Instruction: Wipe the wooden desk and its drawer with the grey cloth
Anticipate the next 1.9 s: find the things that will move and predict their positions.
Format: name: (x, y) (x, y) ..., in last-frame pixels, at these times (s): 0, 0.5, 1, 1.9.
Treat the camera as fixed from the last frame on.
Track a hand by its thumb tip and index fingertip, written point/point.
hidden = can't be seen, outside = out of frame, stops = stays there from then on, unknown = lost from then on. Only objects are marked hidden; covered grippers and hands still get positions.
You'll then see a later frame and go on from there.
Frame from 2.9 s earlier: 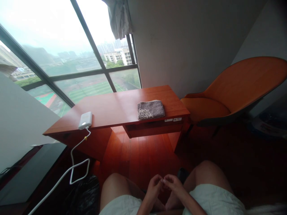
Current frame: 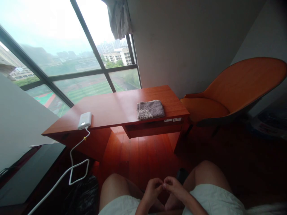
left hand: (166, 186)/(165, 188) (160, 169)/(161, 168) (160, 115)/(157, 104) (159, 120)/(157, 107)
right hand: (162, 184)/(165, 185) (164, 176)/(165, 179) unknown

